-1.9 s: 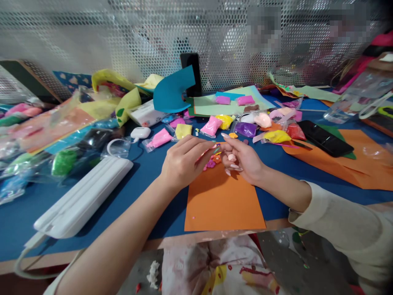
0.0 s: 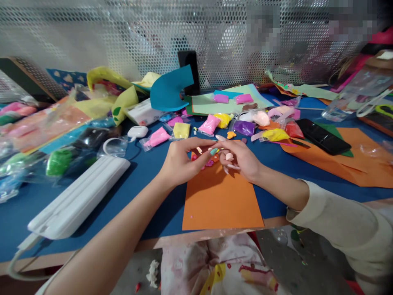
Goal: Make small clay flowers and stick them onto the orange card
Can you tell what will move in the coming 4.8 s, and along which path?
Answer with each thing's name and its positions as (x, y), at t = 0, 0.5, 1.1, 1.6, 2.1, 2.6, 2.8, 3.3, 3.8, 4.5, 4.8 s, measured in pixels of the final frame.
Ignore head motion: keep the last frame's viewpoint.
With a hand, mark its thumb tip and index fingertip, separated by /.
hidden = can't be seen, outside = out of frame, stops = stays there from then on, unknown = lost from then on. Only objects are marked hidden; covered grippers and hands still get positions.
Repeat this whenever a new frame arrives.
left hand: (213, 150)/(217, 144) (214, 151)/(221, 145) (215, 148)/(219, 144) (211, 148)/(212, 146) (212, 148)/(214, 145) (213, 146)/(214, 148) (216, 145)/(214, 157) (215, 144)/(221, 147) (218, 153)/(224, 146) (215, 155)/(221, 145) (215, 153)/(220, 146)
right hand: (215, 135)/(212, 153) (214, 134)/(215, 154) (214, 137)/(213, 156) (220, 132)/(214, 149) (218, 133)/(215, 148) (214, 142)/(212, 154) (206, 151)/(207, 155) (212, 147)/(213, 153) (214, 148)/(224, 158) (208, 149)/(206, 153) (210, 146)/(213, 155)

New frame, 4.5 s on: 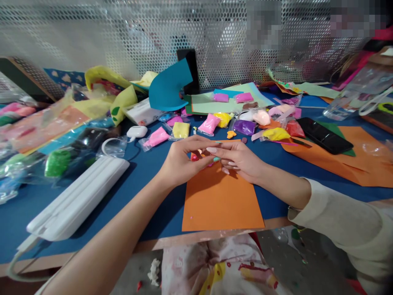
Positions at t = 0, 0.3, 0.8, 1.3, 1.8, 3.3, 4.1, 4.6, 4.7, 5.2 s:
pale pink clay lump: hidden hidden (231, 153) (231, 154) (230, 154) hidden (247, 146) (242, 150) stops
left hand: (215, 155)/(221, 145) (215, 153)/(220, 146) (211, 148)/(214, 142) (214, 151)/(215, 142) (215, 150)/(216, 141) (215, 157)/(220, 152) (256, 216)/(271, 200) (254, 211)/(270, 200) (254, 210)/(270, 200) (256, 216)/(270, 198)
right hand: (208, 149)/(205, 153) (210, 146)/(213, 155) (218, 140)/(237, 155) (209, 146)/(209, 149) (214, 141)/(210, 150) (232, 145)/(219, 140) (241, 160)/(227, 153) (235, 166)/(226, 155) stops

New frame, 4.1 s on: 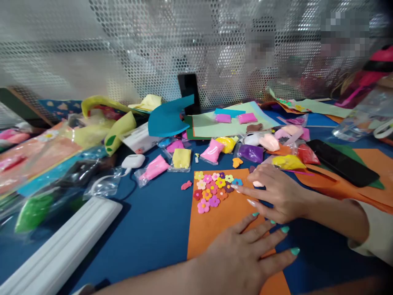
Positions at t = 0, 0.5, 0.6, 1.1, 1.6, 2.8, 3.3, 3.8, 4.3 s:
pale pink clay lump: (259, 184) (252, 185) (252, 185) (250, 187) (250, 186) hidden (249, 196) hidden hidden
left hand: (280, 286)/(295, 256) (277, 278)/(294, 257) (277, 277)/(294, 257) (281, 289)/(295, 256) outside/(295, 255) (256, 211)/(246, 211) (250, 205)/(248, 216) (265, 230)/(259, 230) (269, 239)/(266, 235)
right hand: (253, 200)/(236, 191) (245, 206)/(234, 190) (245, 206)/(235, 190) (244, 208)/(233, 189) (246, 207)/(235, 188) (246, 205)/(225, 186) (247, 189)/(232, 177) (248, 180)/(240, 181) (245, 181)/(240, 185)

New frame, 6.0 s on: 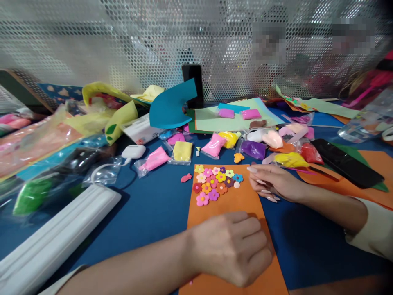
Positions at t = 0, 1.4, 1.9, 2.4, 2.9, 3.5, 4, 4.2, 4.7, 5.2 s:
left hand: (272, 251)/(263, 248) (266, 240)/(259, 244) (266, 240)/(256, 244) (266, 239)/(258, 243) (265, 237)/(257, 241) (265, 237)/(259, 241) (270, 245)/(267, 241) (267, 246)/(254, 253) (266, 241)/(266, 237) (226, 195)/(238, 196)
right hand: (247, 170)/(257, 182) (252, 200)/(235, 187) (253, 198)/(237, 191) (249, 199)/(240, 193) (250, 197)/(239, 190) (248, 200)/(236, 190) (250, 202)/(244, 201) (247, 201)/(241, 198) (247, 200)/(239, 197) (262, 195)/(255, 202)

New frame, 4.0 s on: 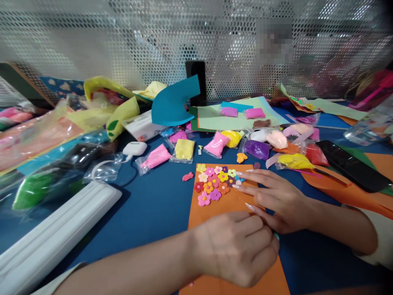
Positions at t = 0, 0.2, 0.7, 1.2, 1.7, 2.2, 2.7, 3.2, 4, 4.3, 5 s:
left hand: (274, 249)/(271, 244) (271, 249)/(257, 257) (270, 245)/(270, 240) (230, 196)/(241, 198) (235, 188)/(238, 189) (238, 198)/(239, 190) (240, 204)/(240, 189) (238, 209)/(239, 188) (224, 186)/(226, 172) (225, 189)/(229, 173) (229, 194)/(233, 178)
right hand: (253, 204)/(247, 203) (250, 203)/(244, 199) (250, 202)/(242, 198) (266, 197)/(259, 204) (259, 192)/(259, 202) (256, 192)/(247, 190) (258, 195)/(251, 197) (256, 197)/(253, 201) (255, 209)/(239, 203) (254, 209)/(243, 207) (257, 197)/(256, 205)

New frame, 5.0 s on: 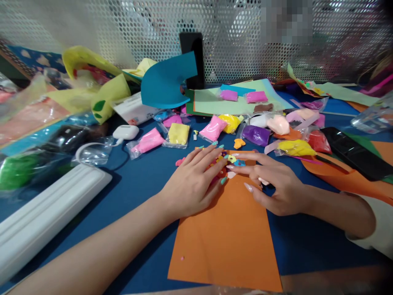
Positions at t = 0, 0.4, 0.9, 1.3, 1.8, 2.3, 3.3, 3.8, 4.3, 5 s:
pale pink clay lump: (263, 181) (264, 179) (264, 176) (259, 222) (257, 219) (255, 215) (247, 199) (250, 168) (247, 177) (246, 183)
left hand: (223, 179)/(229, 164) (229, 188)/(231, 176) (226, 182)/(229, 173) (241, 223)/(248, 204) (259, 231)/(240, 234) (250, 223)/(238, 230) (240, 203)/(235, 198) (225, 187)/(232, 182) stops
right hand: (253, 183)/(251, 190) (250, 185)/(234, 179) (256, 179)/(244, 178) (253, 245)/(254, 225) (253, 242)/(260, 226) (246, 230)/(268, 229) (239, 205)/(255, 215) (250, 160)/(249, 176) (246, 171)/(248, 186) (246, 179)/(252, 195)

